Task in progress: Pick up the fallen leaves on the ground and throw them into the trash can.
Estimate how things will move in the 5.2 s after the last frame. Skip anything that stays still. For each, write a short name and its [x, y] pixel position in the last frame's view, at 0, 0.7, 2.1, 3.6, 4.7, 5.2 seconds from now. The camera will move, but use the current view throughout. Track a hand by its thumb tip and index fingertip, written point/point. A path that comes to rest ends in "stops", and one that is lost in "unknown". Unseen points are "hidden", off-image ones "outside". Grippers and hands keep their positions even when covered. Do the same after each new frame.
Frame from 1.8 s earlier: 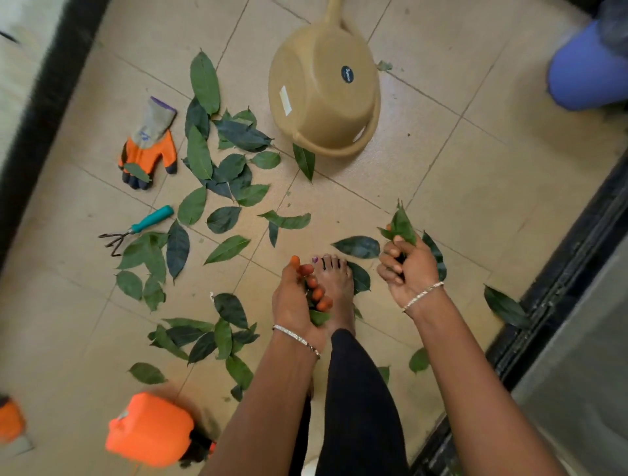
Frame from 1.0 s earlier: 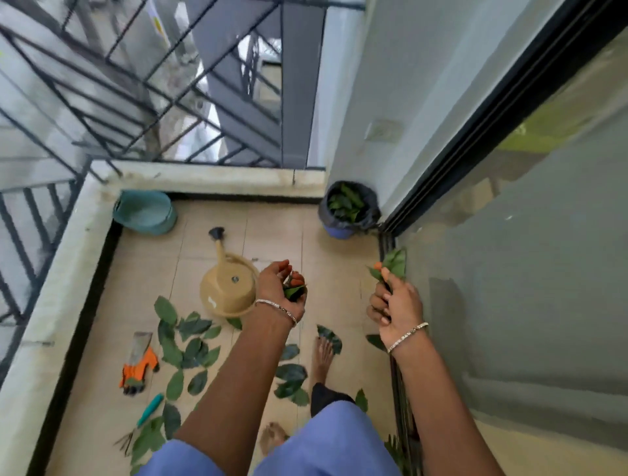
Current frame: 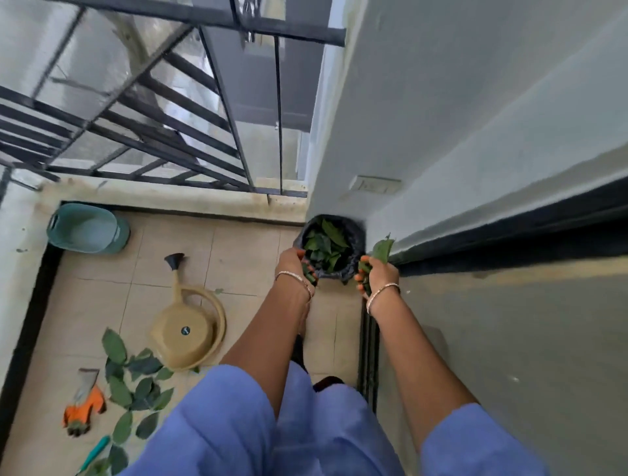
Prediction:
small handful of green leaves: [309, 270] [318, 240] hidden hidden hidden hidden
handful of green leaves: [379, 254] [361, 247] hidden hidden hidden hidden
left hand: [304, 255]/[309, 247] [308, 238]/[316, 242] outside [333, 444]/[345, 434] [343, 395]/[347, 400] [286, 393]/[298, 405]
right hand: [365, 263]/[361, 261] [356, 256]/[352, 256] [186, 379]/[177, 394] [243, 441]/[249, 445] [260, 397]/[265, 397] [245, 391]/[250, 393]

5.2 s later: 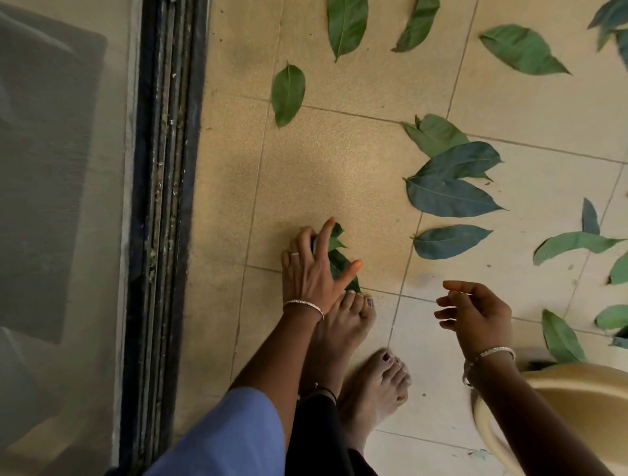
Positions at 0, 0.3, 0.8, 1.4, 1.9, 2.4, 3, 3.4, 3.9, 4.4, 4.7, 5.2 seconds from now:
small bunch of dark green leaves: [339, 257] [342, 263] [330, 246] [344, 257] [383, 248] hidden hidden hidden hidden outside outside hidden
bunch of broad green leaves: [450, 182] [450, 182] [447, 179] [424, 225] [528, 247] hidden hidden hidden hidden outside outside hidden
left hand: [355, 260]/[327, 222] [350, 253]/[327, 233] [319, 235]/[317, 241] [348, 244]/[339, 262] [413, 202]/[398, 239] unknown
right hand: [458, 295]/[445, 286] [472, 289]/[458, 280] [427, 243]/[473, 170] [443, 254]/[444, 235] [538, 287]/[544, 254] unknown

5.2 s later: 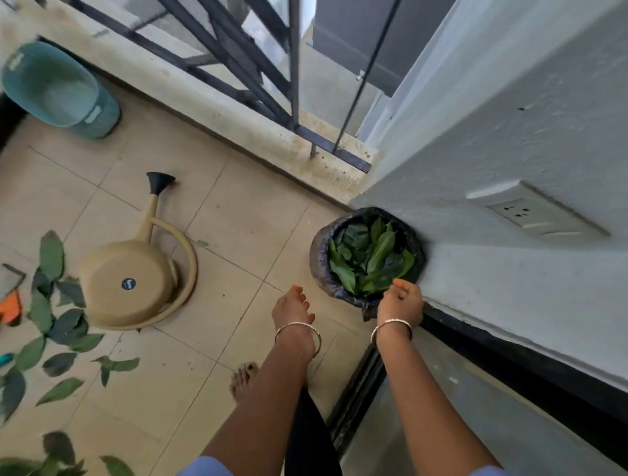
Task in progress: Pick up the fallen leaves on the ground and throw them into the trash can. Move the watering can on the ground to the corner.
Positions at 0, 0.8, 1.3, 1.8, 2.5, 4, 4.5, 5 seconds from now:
tan plastic watering can: [130, 283] [130, 283] [133, 278] [106, 272] [141, 208] [165, 212] stops
bunch of mixed green leaves: [59, 282] [59, 282] [59, 282] [59, 282] [59, 282] [59, 282] [59, 283] [81, 293]
left hand: [296, 288]/[305, 290] [100, 326]/[102, 324] [106, 327]/[110, 325] [53, 349]/[55, 346] [70, 357]/[72, 353] [66, 338]/[49, 364] [89, 309]/[58, 337] [84, 313]/[25, 335]
right hand: [395, 294]/[394, 281] [190, 293]/[185, 296] [175, 294]/[170, 295] [134, 265]/[143, 266] [137, 211]/[146, 202] [56, 276]/[50, 271] [59, 305]/[20, 278] [90, 302]/[57, 294]

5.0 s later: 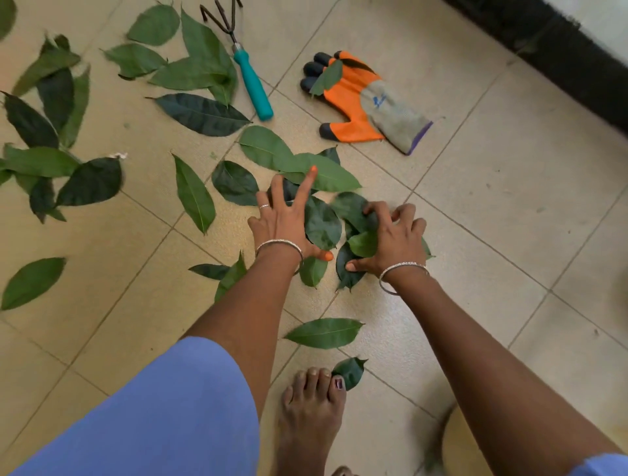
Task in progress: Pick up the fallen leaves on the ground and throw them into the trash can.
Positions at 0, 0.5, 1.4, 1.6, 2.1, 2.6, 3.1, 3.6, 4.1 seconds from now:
bunch of light and dark leaves: [309, 201] [325, 228] hidden hidden hidden hidden hidden hidden outside
bunch of mixed green leaves: [361, 236] [352, 262] hidden hidden hidden hidden hidden hidden outside
left hand: [333, 259]/[310, 167] [312, 229]/[316, 215] unknown
right hand: [349, 266]/[370, 212] [353, 271]/[362, 258] unknown

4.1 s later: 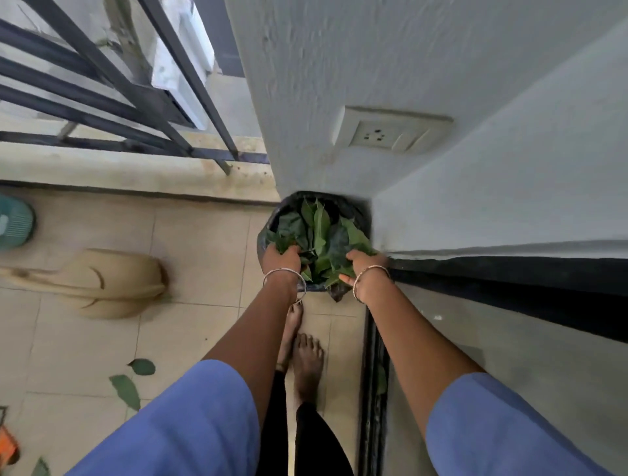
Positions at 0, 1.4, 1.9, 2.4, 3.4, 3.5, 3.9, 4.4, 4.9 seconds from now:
single green leaf: [381, 381] [381, 381] [381, 381] [385, 376] [316, 248] hidden hidden hidden hidden
left hand: [298, 248]/[294, 247] [303, 397]/[305, 390] unknown
right hand: [346, 257]/[354, 255] [367, 453]/[366, 443] [369, 405]/[378, 388] [372, 394]/[377, 383] [305, 265]/[312, 264] [299, 268]/[312, 267] [288, 306]/[284, 299] outside unknown

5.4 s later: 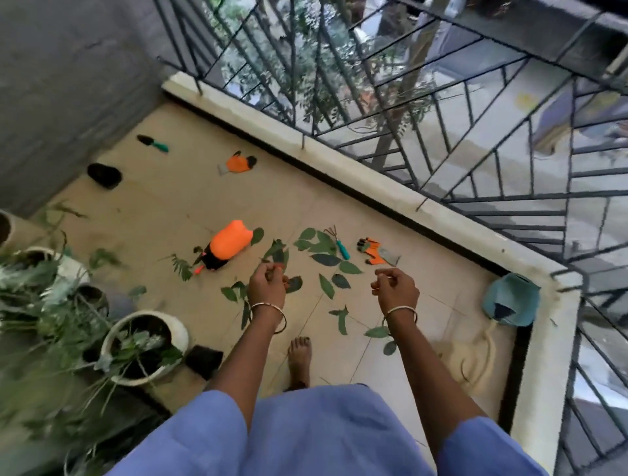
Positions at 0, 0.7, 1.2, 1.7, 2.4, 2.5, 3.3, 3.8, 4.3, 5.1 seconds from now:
bunch of slender green leaves: hidden [229, 379] [229, 379] [229, 379] [229, 379] [229, 379] [231, 371] [250, 349] [243, 320] [251, 318]
handful of light and dark leaves: [273, 323] [273, 323] [273, 323] [273, 323] [273, 323] [273, 323] [273, 323] [267, 326] [281, 286] [277, 300]
left hand: [278, 270]/[282, 271] [213, 432]/[215, 426] [212, 451]/[220, 455] [240, 394]/[236, 425] [250, 405]/[244, 412] [247, 408]/[245, 410] [239, 372]/[236, 371] [251, 351]/[249, 354] [245, 326]/[240, 322] [253, 320]/[253, 323]
right hand: [382, 277]/[375, 272] [301, 319]/[294, 323] [253, 360]/[246, 366] [268, 342]/[263, 347] [274, 339]/[271, 341] [276, 341]/[272, 344] [282, 326]/[278, 328] [268, 330]/[267, 318] [274, 288]/[282, 275] [275, 299]/[277, 299]

